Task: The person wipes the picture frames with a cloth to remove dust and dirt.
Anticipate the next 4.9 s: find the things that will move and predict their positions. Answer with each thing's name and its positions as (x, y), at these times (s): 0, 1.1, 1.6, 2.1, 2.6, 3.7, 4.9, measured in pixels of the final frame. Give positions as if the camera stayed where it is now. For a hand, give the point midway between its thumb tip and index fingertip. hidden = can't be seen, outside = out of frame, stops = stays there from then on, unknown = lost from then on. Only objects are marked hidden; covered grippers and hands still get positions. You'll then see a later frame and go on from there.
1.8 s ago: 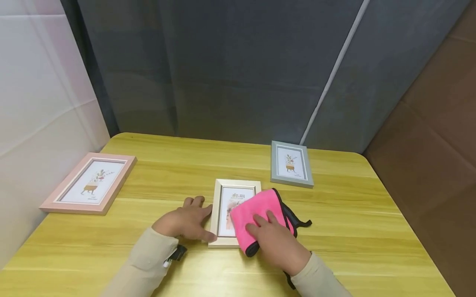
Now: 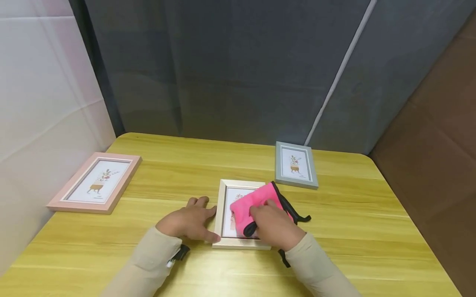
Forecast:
pink cloth with black trim: (258, 208) (259, 225) (259, 224) (259, 199) (259, 194) (259, 199) hidden
right hand: (246, 222) (251, 233) (249, 238) (244, 213) (245, 205) (243, 212) unknown

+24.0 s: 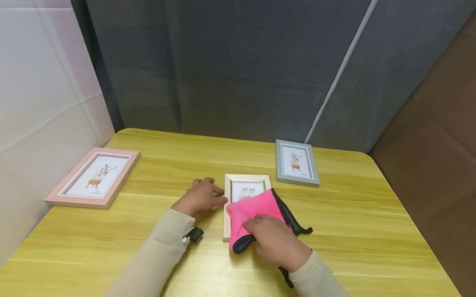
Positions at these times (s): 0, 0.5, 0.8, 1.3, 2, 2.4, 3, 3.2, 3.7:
pink cloth with black trim: (256, 218) (244, 223) (261, 218) (248, 223) (255, 219) (261, 218) (272, 215) (307, 207) (314, 206)
left hand: (215, 196) (215, 196) (215, 196) (215, 196) (216, 196) (216, 196) (215, 196) (215, 194) (228, 234)
right hand: (241, 233) (230, 234) (243, 232) (232, 235) (237, 232) (241, 232) (257, 227) (283, 214) (292, 214)

